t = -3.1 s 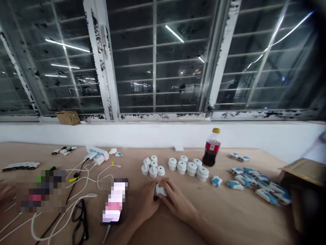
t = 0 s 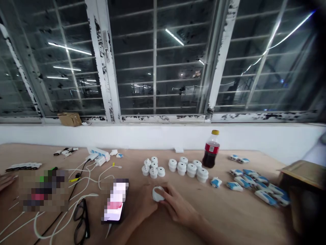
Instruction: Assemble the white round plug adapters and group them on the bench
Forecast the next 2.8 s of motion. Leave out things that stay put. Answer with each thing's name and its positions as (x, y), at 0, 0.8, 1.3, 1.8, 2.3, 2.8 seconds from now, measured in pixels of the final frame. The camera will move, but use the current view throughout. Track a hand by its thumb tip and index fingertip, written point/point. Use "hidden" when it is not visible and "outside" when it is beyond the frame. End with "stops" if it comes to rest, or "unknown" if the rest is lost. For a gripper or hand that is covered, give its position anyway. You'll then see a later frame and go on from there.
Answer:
white round plug adapter: (158, 194) (159, 199) (151, 188) (150, 180) (151, 176) (150, 174)
white round adapter cap: hidden hidden (170, 185) (164, 175) (161, 170) (161, 170)
left hand: (159, 198)/(162, 194) (161, 208)/(165, 206) (157, 186)/(153, 185) (153, 181)/(149, 178) (150, 182)/(148, 185) (155, 186)/(155, 189)
right hand: (163, 202)/(153, 192) (167, 212)/(154, 205) (167, 185)/(168, 182) (168, 184)/(163, 184) (167, 188)/(160, 178) (180, 181)/(175, 174)

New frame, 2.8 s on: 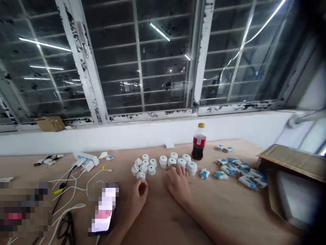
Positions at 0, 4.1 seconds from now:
white round plug adapter: (192, 168) (146, 186)
left hand: (147, 187)/(148, 190) (149, 191)/(144, 180)
right hand: (172, 178)/(166, 172) (159, 181)/(155, 173)

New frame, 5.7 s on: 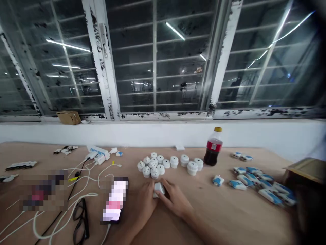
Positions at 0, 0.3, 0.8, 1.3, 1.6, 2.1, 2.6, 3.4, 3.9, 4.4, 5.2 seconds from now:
white round plug adapter: (159, 189) (158, 191) (156, 191) (157, 193) (154, 190) (152, 183) (148, 177) (147, 171) stops
white round plug adapter: (174, 162) (174, 162) (174, 162) (174, 162) (174, 162) (174, 162) (174, 162) (174, 161) (174, 176) (159, 190) (159, 190)
white round adapter cap: hidden hidden hidden hidden (166, 178) (170, 174) (168, 167) stops
right hand: (157, 190)/(155, 185) (159, 194)/(155, 187) (158, 195)/(152, 185) (162, 198)/(154, 188) (168, 183)/(166, 174) (173, 179)/(170, 174) (167, 184)/(163, 178) (175, 168)/(171, 158) (172, 177)/(168, 172) (160, 191)/(156, 182) (160, 191)/(155, 179)

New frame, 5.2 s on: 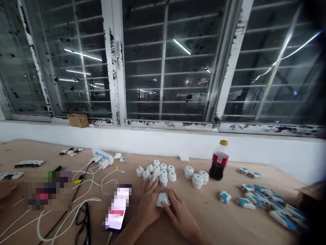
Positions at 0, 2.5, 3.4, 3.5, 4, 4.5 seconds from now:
white round plug adapter: (163, 200) (161, 196) (159, 186) stops
white round plug adapter: (197, 181) (197, 181) (196, 180) (197, 180) (194, 181) (179, 190)
white round adapter cap: hidden (173, 187) (171, 180) stops
left hand: (160, 205)/(166, 187) (164, 202)/(162, 194) (160, 196)/(158, 194) (165, 204)/(165, 202) (166, 210)/(168, 199) (160, 199)/(161, 189)
right hand: (163, 201)/(159, 189) (178, 191)/(173, 182) (187, 186)/(184, 178) (191, 188)/(189, 175) (192, 189)/(194, 173) (177, 190)/(176, 182)

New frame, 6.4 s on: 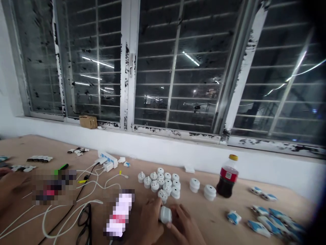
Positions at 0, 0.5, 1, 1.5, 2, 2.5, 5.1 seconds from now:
white round plug adapter: (166, 215) (165, 213) (160, 203) (154, 196) (155, 195) (155, 194) (158, 190)
white round plug adapter: (194, 185) (194, 185) (194, 185) (194, 185) (194, 185) (194, 185) (172, 218)
white round adapter cap: hidden hidden (176, 203) (180, 203) (178, 192) (174, 187) (174, 187)
left hand: (162, 225)/(166, 209) (160, 223)/(167, 208) (159, 209)/(161, 202) (154, 199)/(152, 191) (154, 198)/(152, 190) (152, 201)/(150, 188) (178, 230)/(182, 222)
right hand: (167, 223)/(165, 210) (169, 223)/(161, 207) (177, 211)/(171, 195) (180, 207)/(176, 208) (177, 210)/(173, 196) (178, 210)/(173, 196) (177, 225)/(169, 212)

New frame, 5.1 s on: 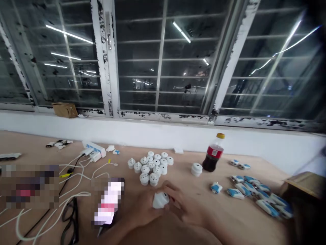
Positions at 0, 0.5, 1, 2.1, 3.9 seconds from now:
white round plug adapter: (160, 200) (161, 202) (158, 198) (148, 184) (147, 184)
white round plug adapter: (197, 169) (197, 169) (197, 169) (197, 169) (162, 203)
white round adapter cap: hidden hidden (172, 183) (172, 166) (172, 166)
left hand: (167, 208)/(171, 200) (170, 210)/(172, 204) (164, 204)/(160, 198) (146, 188)/(148, 181) (170, 210)/(168, 200)
right hand: (166, 204)/(158, 194) (166, 207)/(158, 200) (174, 190)/(166, 182) (174, 184)/(170, 172) (163, 211)/(153, 197)

